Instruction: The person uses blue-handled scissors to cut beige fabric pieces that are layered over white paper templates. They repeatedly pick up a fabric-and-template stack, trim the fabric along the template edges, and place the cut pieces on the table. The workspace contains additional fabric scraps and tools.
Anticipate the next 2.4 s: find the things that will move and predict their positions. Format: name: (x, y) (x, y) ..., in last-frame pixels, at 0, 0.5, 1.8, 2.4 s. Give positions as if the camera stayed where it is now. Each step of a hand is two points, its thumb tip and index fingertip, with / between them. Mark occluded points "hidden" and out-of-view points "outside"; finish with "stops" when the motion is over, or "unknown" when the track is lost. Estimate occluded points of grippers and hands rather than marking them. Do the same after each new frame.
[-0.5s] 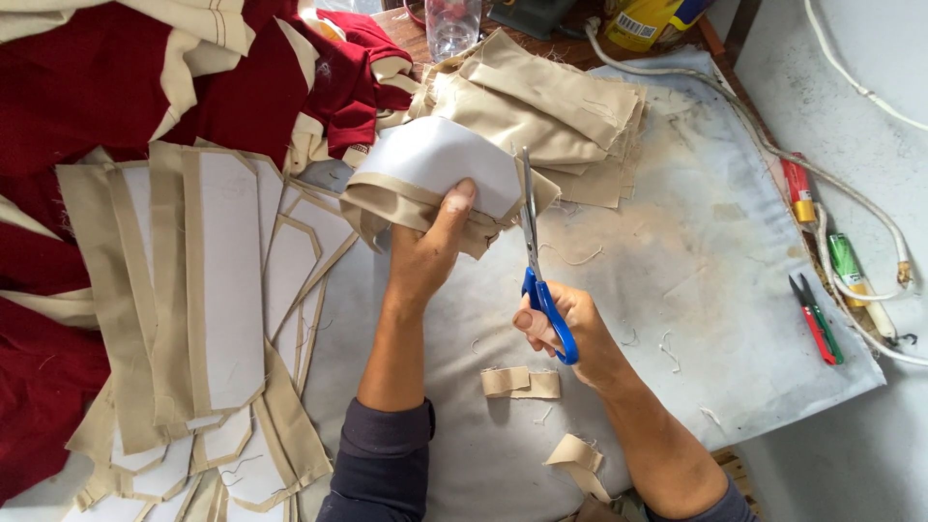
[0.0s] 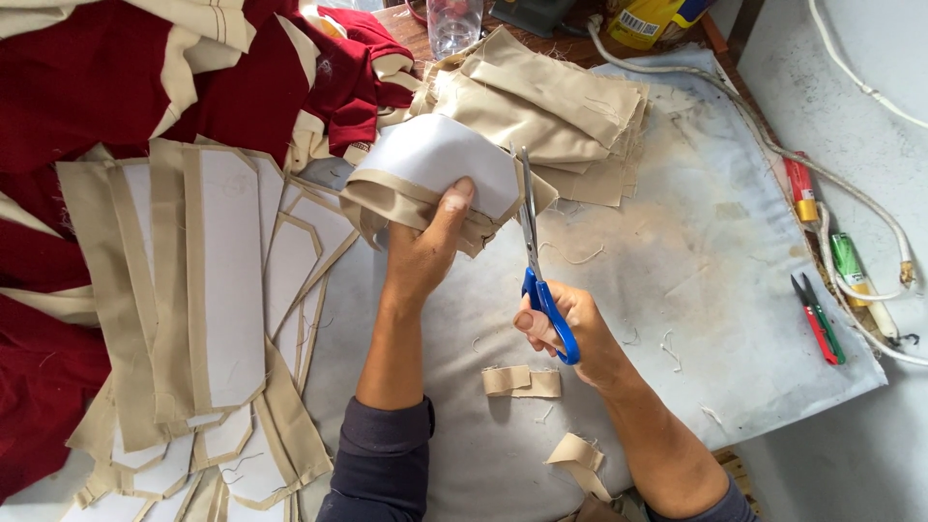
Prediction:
beige fabric piece with white template: (432, 175) (428, 175) (439, 168) (395, 151)
left hand: (465, 191)/(451, 153) (462, 185)/(451, 149) (507, 176)/(481, 153) (429, 157)/(423, 154)
right hand: (520, 309)/(522, 322) (517, 309)/(526, 327) (512, 296)/(523, 321) (529, 323)/(546, 326)

